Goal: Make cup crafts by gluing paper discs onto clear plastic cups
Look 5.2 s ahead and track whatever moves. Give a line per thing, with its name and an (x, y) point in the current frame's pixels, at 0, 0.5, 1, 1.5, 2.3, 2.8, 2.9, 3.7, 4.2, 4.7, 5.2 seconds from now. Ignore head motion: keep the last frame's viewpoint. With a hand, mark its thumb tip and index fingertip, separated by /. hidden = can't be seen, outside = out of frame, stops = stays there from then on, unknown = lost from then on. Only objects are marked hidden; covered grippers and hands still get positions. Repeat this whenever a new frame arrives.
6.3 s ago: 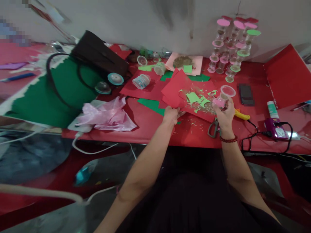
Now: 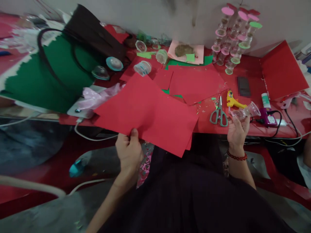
clear plastic cup craft with pink disc: (244, 113) (243, 116) (240, 115) (238, 116) (238, 118) (248, 123) (247, 122) (230, 115) stops
large red paper sheets: (169, 109) (180, 100) (179, 108) (177, 105) (190, 99) stops
red paper sheet with glue marks: (197, 83) (197, 83) (197, 83) (197, 83) (197, 83) (197, 83) (197, 83) (197, 83) (213, 70) (212, 70) (215, 74)
right hand: (233, 117)/(242, 110) (232, 119)/(241, 112) (229, 117)/(238, 110) (228, 118)/(235, 114) (228, 119)/(235, 114) (235, 124)/(243, 119) (234, 124)/(242, 119) (219, 119)/(226, 114) stops

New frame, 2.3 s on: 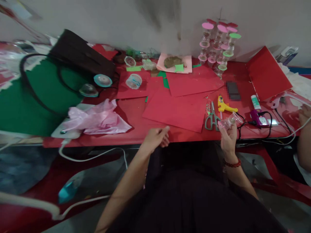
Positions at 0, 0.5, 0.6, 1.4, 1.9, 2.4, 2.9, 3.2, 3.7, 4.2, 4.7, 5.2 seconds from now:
clear plastic cup craft with pink disc: (230, 122) (240, 126) (239, 125) (222, 119) (222, 119) (222, 119) (222, 119) (220, 120) (220, 119) (220, 118) (205, 98) (165, 89)
red paper sheet with glue marks: (193, 82) (193, 82) (193, 82) (193, 82) (199, 79) (198, 78) (202, 82) (205, 84) (178, 91) (175, 88) stops
left hand: (174, 127)/(169, 134) (193, 119)/(195, 116) (176, 112)/(176, 108) (181, 85)/(178, 85) (180, 84)/(177, 84) (182, 88)/(180, 84) (188, 87)/(186, 84) (193, 91)/(190, 85) (163, 95)/(160, 89) (155, 88)/(151, 78) (164, 96)/(167, 91) (169, 97)/(168, 89)
right hand: (220, 125)/(227, 118) (228, 129)/(235, 123) (227, 129)/(235, 122) (212, 125)/(218, 118) (211, 126)/(217, 120) (212, 126)/(217, 120) (211, 125)/(217, 119) (210, 126)/(216, 120) (210, 125)/(215, 119) (210, 125)/(216, 117) (196, 108)/(202, 101) (166, 99)/(165, 91)

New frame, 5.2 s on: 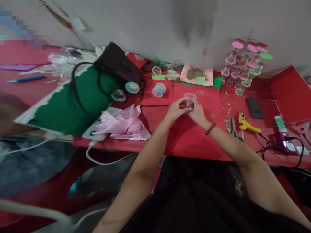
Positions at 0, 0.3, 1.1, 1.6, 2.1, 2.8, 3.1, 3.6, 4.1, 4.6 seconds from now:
clear plastic cup craft with pink disc: (189, 102) (181, 101) (200, 119) (202, 125) stops
green-handled scissors: (235, 133) (235, 133) (237, 135) (248, 147) (234, 140) (176, 117) (160, 111) (163, 113) (158, 119) (156, 119)
yellow glue gun: (246, 125) (246, 125) (246, 125) (246, 125) (246, 125) (246, 125) (246, 125) (249, 127) (255, 130) (255, 130)
left hand: (191, 110)/(190, 101) (186, 108)/(184, 102) (201, 127)/(200, 119) (205, 133)/(203, 121) (190, 130)/(187, 123) unknown
right hand: (186, 110)/(187, 103) (188, 118)/(191, 105) (234, 141)/(237, 133) (242, 150)/(240, 142) (229, 148)/(230, 136) (221, 140)/(218, 133) (252, 134)/(248, 125) (260, 135)/(254, 129) (229, 134)/(226, 126) (211, 144)/(207, 139)

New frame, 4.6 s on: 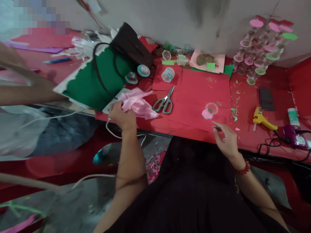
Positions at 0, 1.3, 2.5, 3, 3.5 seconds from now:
pink satin cloth: (136, 104) (230, 108) hidden (236, 108) (238, 112)
left hand: (130, 105)/(128, 103) (200, 104)/(202, 99) stops
right hand: (215, 129)/(211, 123) (227, 107)/(224, 105) unknown

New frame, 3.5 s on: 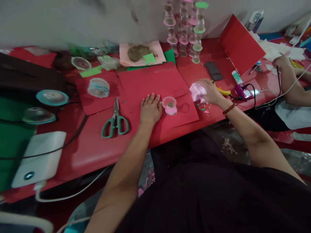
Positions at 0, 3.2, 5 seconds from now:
pink satin cloth: (197, 92) hidden (224, 116)
left hand: (160, 103)/(159, 96) (159, 104)/(159, 96) (222, 106)/(223, 104)

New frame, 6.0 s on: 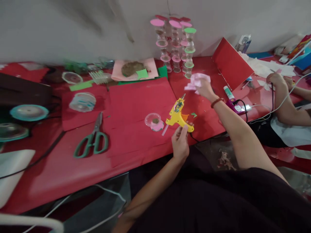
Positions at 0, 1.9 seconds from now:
pink satin cloth: (197, 82) (260, 160)
right hand: (196, 86)/(195, 81) (250, 145)/(250, 147)

